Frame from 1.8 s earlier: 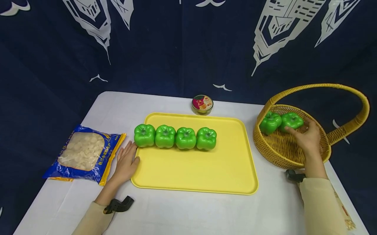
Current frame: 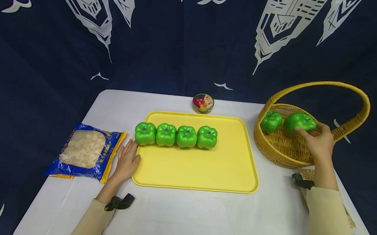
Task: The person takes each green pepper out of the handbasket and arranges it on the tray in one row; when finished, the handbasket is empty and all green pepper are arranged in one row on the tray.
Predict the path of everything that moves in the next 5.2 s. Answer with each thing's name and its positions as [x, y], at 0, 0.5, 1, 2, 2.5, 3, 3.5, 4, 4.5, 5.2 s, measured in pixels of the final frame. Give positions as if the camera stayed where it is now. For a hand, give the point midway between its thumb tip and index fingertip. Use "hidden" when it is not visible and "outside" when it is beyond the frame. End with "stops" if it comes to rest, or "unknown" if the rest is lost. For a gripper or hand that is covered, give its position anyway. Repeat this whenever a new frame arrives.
green bell pepper: [299, 123] [307, 129] [274, 131] [230, 143] [227, 141] stops
right hand: [312, 125] [320, 133] [287, 134] [239, 142] [237, 138] [237, 137] [243, 134] [278, 127] [294, 117] [287, 116]

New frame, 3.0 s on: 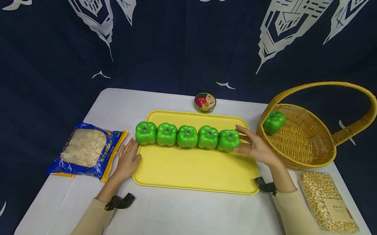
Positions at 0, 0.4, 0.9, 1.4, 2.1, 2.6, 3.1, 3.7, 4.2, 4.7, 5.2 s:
green bell pepper: [274, 122] [274, 122] [274, 122] [274, 122] [274, 122] [274, 122] [274, 122] [275, 123] [278, 123] [292, 124] [276, 135]
right hand: [239, 138] [245, 135] [281, 128] [298, 118] [290, 116] [286, 118] [283, 120] [283, 121] [288, 122] [302, 124] [286, 138]

